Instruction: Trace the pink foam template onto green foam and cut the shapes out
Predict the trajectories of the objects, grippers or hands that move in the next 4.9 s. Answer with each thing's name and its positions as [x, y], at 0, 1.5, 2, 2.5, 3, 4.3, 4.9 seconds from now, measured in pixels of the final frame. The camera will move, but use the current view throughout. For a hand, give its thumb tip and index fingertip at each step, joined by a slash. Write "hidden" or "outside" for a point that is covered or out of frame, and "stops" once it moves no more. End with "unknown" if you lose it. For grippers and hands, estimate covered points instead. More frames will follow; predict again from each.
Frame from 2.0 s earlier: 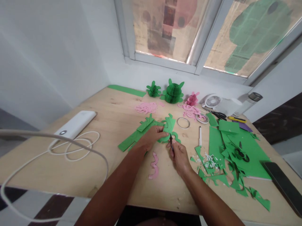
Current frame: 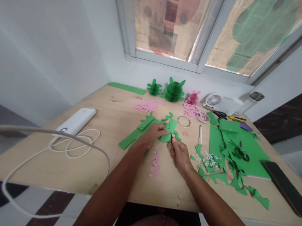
small dark scissors: [172, 141] [173, 141] [175, 142] [178, 147] stops
left hand: [169, 133]/[163, 135] [171, 132]/[164, 133] [174, 132]/[169, 133] [175, 136]/[173, 136] [176, 136]/[174, 137] [175, 132]/[173, 134] [175, 131]/[171, 134]
right hand: [173, 138]/[169, 146] [174, 137]/[169, 146] [177, 136]/[175, 151] [179, 136]/[177, 149] [177, 137]/[177, 148] [177, 136]/[173, 146] [177, 137]/[172, 145]

